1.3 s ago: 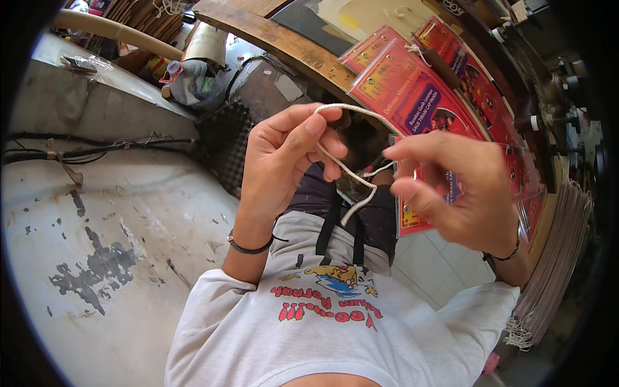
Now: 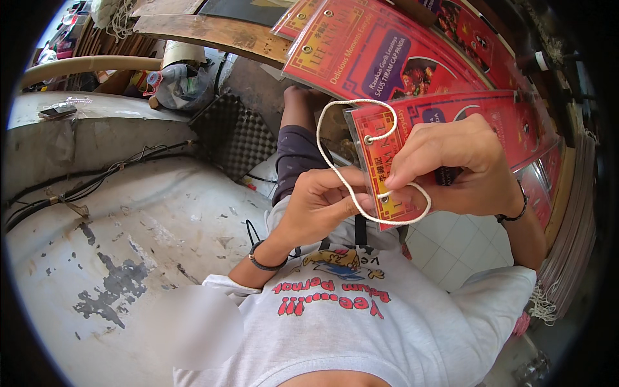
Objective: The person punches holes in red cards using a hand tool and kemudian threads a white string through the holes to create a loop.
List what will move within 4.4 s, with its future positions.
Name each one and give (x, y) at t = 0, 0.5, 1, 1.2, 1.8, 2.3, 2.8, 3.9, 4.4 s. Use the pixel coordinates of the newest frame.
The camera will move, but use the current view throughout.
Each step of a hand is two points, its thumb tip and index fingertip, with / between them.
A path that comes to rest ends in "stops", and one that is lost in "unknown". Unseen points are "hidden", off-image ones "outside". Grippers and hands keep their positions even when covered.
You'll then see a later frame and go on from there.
red laminated card with eyelets: (455, 135) (455, 134) (455, 132) (457, 133) (460, 131) (475, 140) (515, 154) (527, 140) (519, 139)
white string: (331, 163) (328, 162) (328, 161) (319, 155) (309, 149) (329, 137) (364, 135) (384, 121) (379, 125)
left hand: (366, 200)/(379, 183) (367, 203)/(379, 183) (370, 193)/(374, 171) (359, 172)/(360, 164) (354, 142)/(358, 135) (265, 140)/(267, 133) (352, 114)/(351, 94) (360, 65)/(367, 48) (360, 83)/(368, 76)
right hand: (404, 193)/(395, 181) (392, 208)/(393, 186) (392, 201)/(390, 185) (413, 169)/(400, 167) (432, 155)/(414, 153) (436, 144)/(419, 134) (383, 123)/(375, 87) (399, 89)/(392, 85) (391, 93)/(395, 83)

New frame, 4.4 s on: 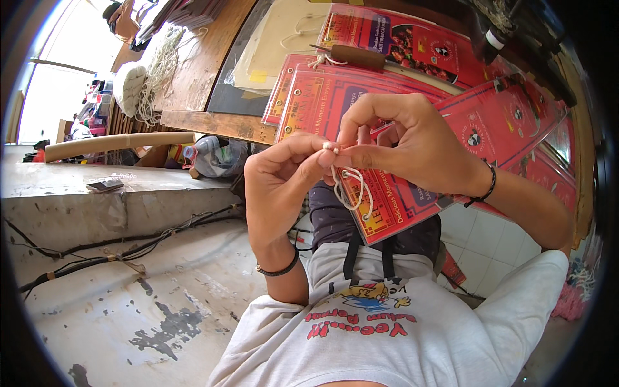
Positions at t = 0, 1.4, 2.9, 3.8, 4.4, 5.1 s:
left hand: (325, 152)/(332, 143) (336, 149)/(341, 149) (336, 151)/(339, 155) (336, 156)/(339, 147) (332, 155)/(332, 146) (338, 149)/(327, 131)
right hand: (344, 156)/(349, 144) (349, 142)/(330, 124) (353, 146)/(333, 127) (355, 120)/(352, 110) (357, 119)/(355, 110) (348, 146)/(345, 136)

